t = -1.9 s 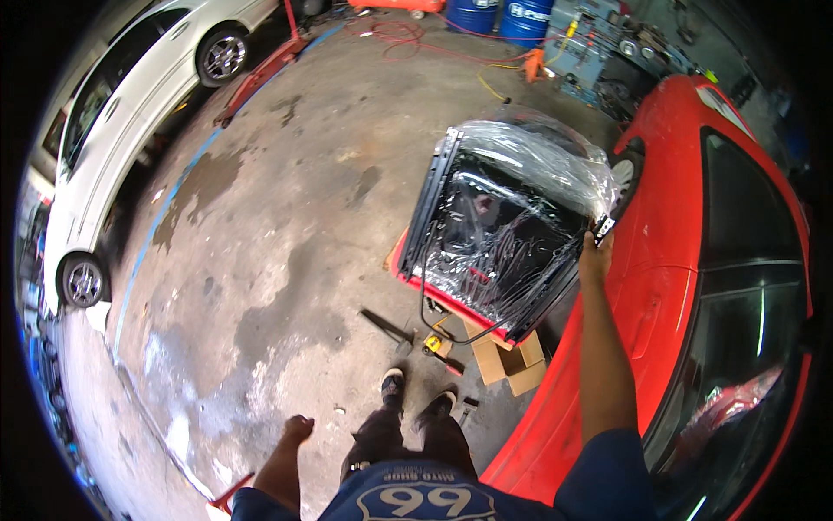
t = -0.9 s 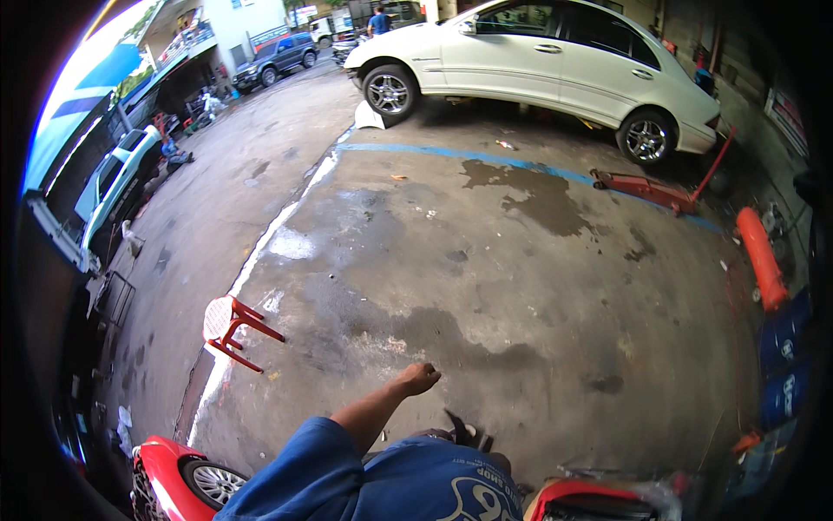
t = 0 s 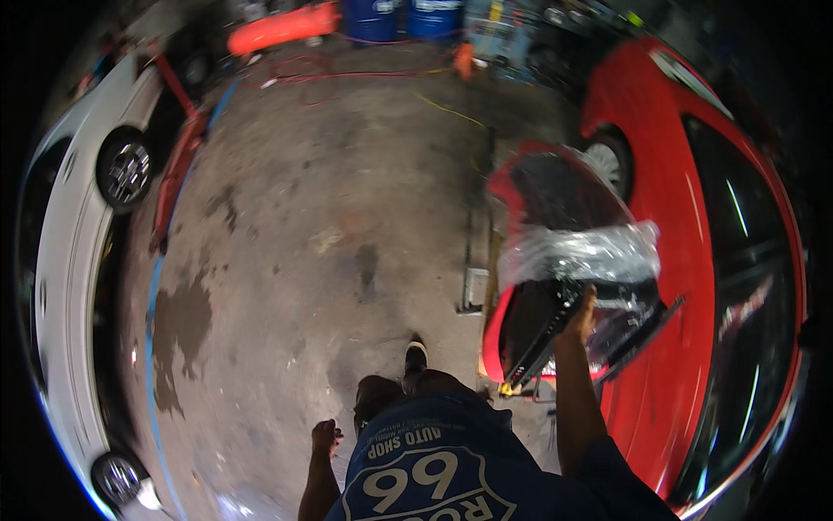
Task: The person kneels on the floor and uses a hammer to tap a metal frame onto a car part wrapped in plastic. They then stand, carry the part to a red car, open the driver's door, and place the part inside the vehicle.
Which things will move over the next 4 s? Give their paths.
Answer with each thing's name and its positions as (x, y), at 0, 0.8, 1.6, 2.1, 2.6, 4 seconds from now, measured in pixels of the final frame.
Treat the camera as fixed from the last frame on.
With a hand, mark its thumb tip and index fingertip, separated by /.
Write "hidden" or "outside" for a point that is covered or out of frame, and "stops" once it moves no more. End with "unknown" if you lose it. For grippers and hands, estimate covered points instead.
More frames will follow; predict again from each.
plastic-wrapped car seat with black metal slider frame: (573, 280) (618, 258) (652, 292) (636, 299) (659, 304) (612, 310)
left hand: (332, 421)/(336, 423) (496, 264)/(498, 256) (624, 312)/(618, 307) (633, 286)/(614, 295) (731, 275)/(716, 280) (664, 314)/(653, 301)
right hand: (592, 289)/(583, 293) (547, 329)/(578, 323) (538, 344)/(556, 333) (565, 394)/(561, 391) (557, 383)/(551, 385) (467, 444)/(459, 442)

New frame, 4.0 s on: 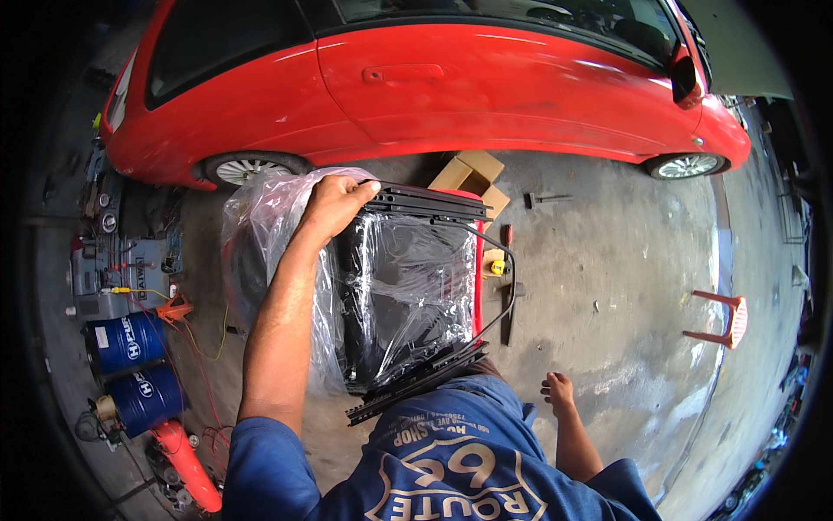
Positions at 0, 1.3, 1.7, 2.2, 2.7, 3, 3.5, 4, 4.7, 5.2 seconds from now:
left hand: (375, 185)/(357, 208) (343, 401)/(360, 408) (415, 442)/(417, 447) (409, 386)/(401, 388) (440, 370)/(426, 393) (421, 378)/(413, 401) (400, 359)/(389, 384) (410, 369)/(398, 399) (410, 369)/(395, 389) (407, 362)/(391, 383)
right hand: (548, 374)/(546, 374) (551, 341)/(549, 342) (568, 393)/(568, 394) (605, 359)/(601, 358) (682, 300)/(677, 305) (646, 260)/(641, 263) (548, 205)/(543, 199) (364, 188)/(349, 183) (368, 194)/(352, 189) (373, 191)/(358, 180)

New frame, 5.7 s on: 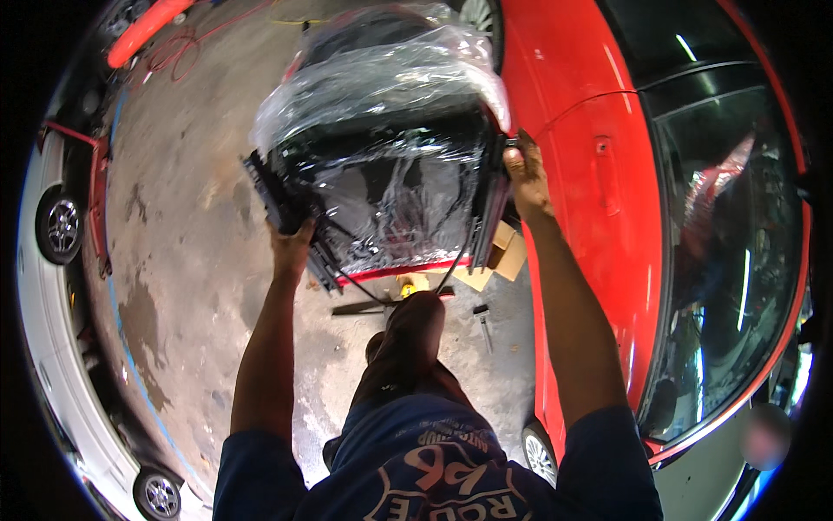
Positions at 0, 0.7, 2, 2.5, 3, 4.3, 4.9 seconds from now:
plastic-wrapped car seat with black metal slider frame: (384, 167) (383, 163) (393, 161) (404, 158) (410, 125) stops
left hand: (311, 221)/(282, 207) (307, 226)/(274, 213) (320, 215)/(289, 200) (332, 233)/(300, 215) (301, 370)/(303, 377) (164, 221)/(170, 225) (188, 101)/(189, 107)
right hand: (502, 146)/(506, 137) (512, 110)/(502, 101) (487, 351)/(491, 344) (516, 358)/(511, 358) (440, 352)/(444, 352) (250, 161)/(266, 174) (236, 114)/(240, 139)

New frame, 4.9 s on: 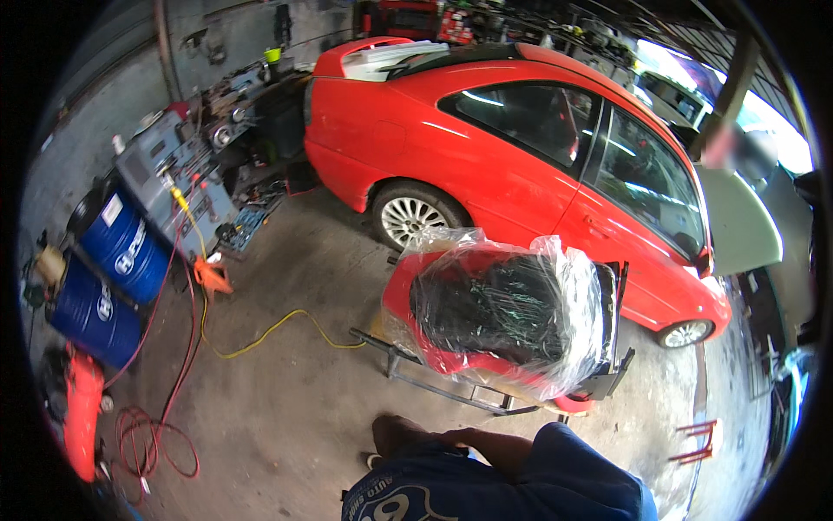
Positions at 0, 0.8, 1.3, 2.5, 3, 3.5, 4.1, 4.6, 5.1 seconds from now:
left hand: (326, 485)/(331, 488) (235, 383)/(243, 392) (207, 283)/(204, 293) (259, 145)/(256, 151) (300, 107)/(297, 112) (314, 102)/(310, 105) (373, 72)/(372, 74) (409, 72)/(406, 74) (439, 84)/(437, 86)
right hand: (429, 436)/(439, 447) (312, 290)/(321, 304) (298, 262)/(307, 276) (292, 116)/(296, 124) (329, 97)/(334, 104) (352, 85)/(355, 90) (389, 60)/(392, 62) (410, 50)/(415, 53) (435, 63)/(438, 68)

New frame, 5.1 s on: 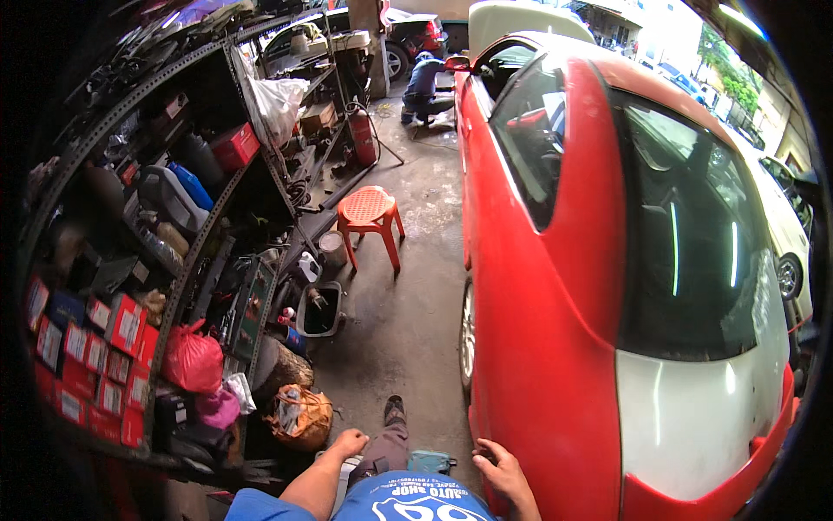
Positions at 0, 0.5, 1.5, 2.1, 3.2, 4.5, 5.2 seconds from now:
left hand: (368, 439)/(364, 444) (311, 404)/(315, 411) (367, 234)/(362, 243) (403, 150)/(400, 154) (391, 143)/(394, 146) (470, 136)/(463, 146) (454, 138)/(452, 147)
right hand: (471, 459)/(476, 441) (412, 334)/(421, 318) (447, 146)/(453, 148) (469, 103)/(473, 101) (452, 115)/(461, 119) (488, 116)/(502, 112) (498, 101)/(505, 102)

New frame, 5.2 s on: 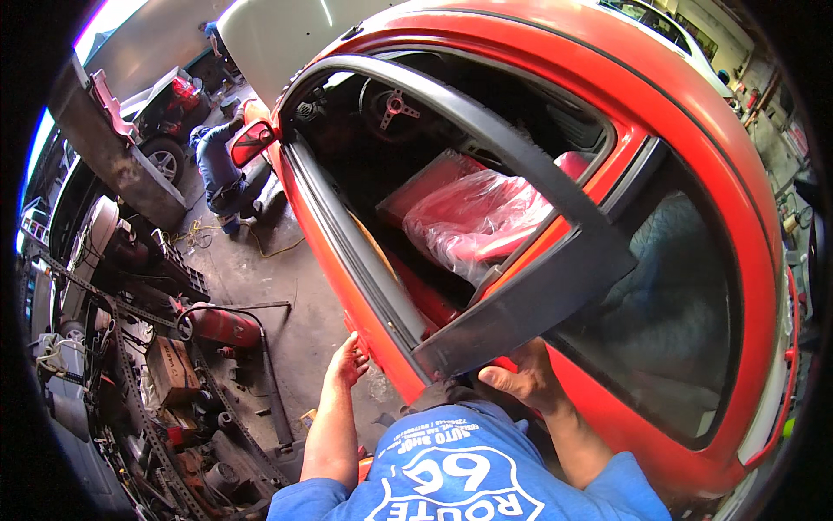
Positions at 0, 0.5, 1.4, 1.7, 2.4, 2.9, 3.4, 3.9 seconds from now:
red car's driver door: (345, 254) (299, 295) (242, 308) (240, 305) (245, 274) (237, 271) (229, 265) (239, 261)
left hand: (355, 332)/(363, 341) (298, 402)/(310, 400) (223, 426)/(217, 453) (222, 431)/(213, 453) (259, 323)/(223, 314) (254, 323)/(213, 311) (242, 327)/(205, 312) (231, 327)/(203, 311)
right hand: (481, 379)/(479, 332) (358, 490)/(323, 439) (330, 453)/(316, 421) (348, 427)/(338, 398) (403, 328)/(398, 301) (387, 322)/(388, 298) (361, 318)/(367, 295) (356, 328)/(366, 308)

